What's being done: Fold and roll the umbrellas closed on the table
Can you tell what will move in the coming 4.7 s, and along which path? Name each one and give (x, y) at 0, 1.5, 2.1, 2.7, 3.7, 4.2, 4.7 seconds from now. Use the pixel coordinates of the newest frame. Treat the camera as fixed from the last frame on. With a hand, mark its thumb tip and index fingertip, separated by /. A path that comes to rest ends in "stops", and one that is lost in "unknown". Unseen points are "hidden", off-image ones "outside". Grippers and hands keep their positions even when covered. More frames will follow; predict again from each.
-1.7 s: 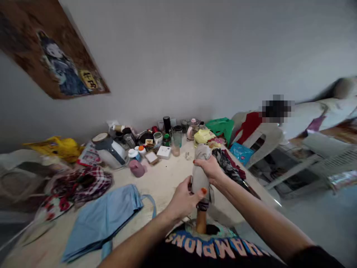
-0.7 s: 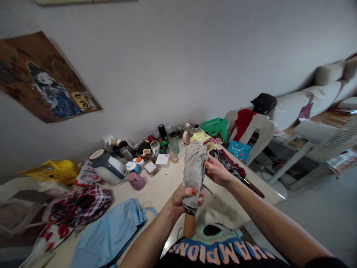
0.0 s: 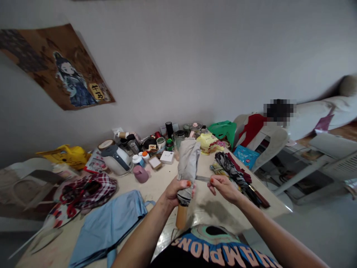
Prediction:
grey folding umbrella with wooden handle: (187, 175) (198, 172) (198, 172) (194, 174) (188, 174) (219, 182) (216, 181)
left hand: (190, 185)/(194, 184) (193, 188)/(193, 172) (190, 185)/(192, 176) (187, 186)/(190, 177) (194, 181)/(190, 176) (187, 192)/(184, 190) (121, 220)/(115, 218)
right hand: (210, 178)/(211, 189) (200, 185)/(201, 194) (196, 182)/(199, 192) (198, 178)/(197, 177) (198, 190)/(198, 180) (234, 197)/(230, 186) (227, 193)/(226, 190)

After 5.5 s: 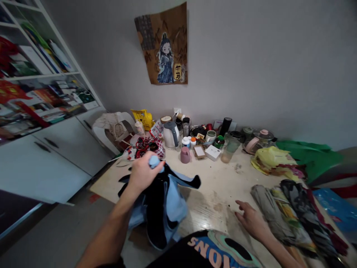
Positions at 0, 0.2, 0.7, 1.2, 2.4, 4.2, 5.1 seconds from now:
light blue folding umbrella with black lining: (158, 199) (192, 196) (234, 187) (263, 201) (238, 196) (233, 193) (233, 193)
left hand: (162, 161)/(157, 160) (197, 158)/(194, 155) (240, 161)/(234, 156) (260, 179)/(258, 171) (237, 178)/(239, 171) (223, 186)/(232, 169) (218, 187)/(217, 166)
right hand: (238, 209)/(234, 202) (240, 204)/(236, 194) (280, 228)/(275, 220) (271, 192)/(272, 179) (243, 194)/(244, 182) (230, 188)/(230, 177) (237, 188)/(238, 180)

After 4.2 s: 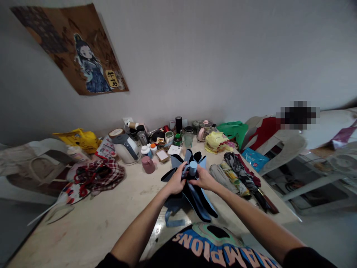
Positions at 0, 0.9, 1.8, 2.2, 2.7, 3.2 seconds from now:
left hand: (185, 181)/(188, 163) (182, 184)/(177, 165) (190, 185)/(185, 169) (191, 183)/(188, 166) (191, 181)/(187, 172) (195, 180)/(192, 170)
right hand: (191, 180)/(189, 170) (196, 177)/(195, 169) (193, 186)/(190, 168) (194, 179)/(194, 164) (196, 180)/(192, 172) (197, 176)/(192, 172)

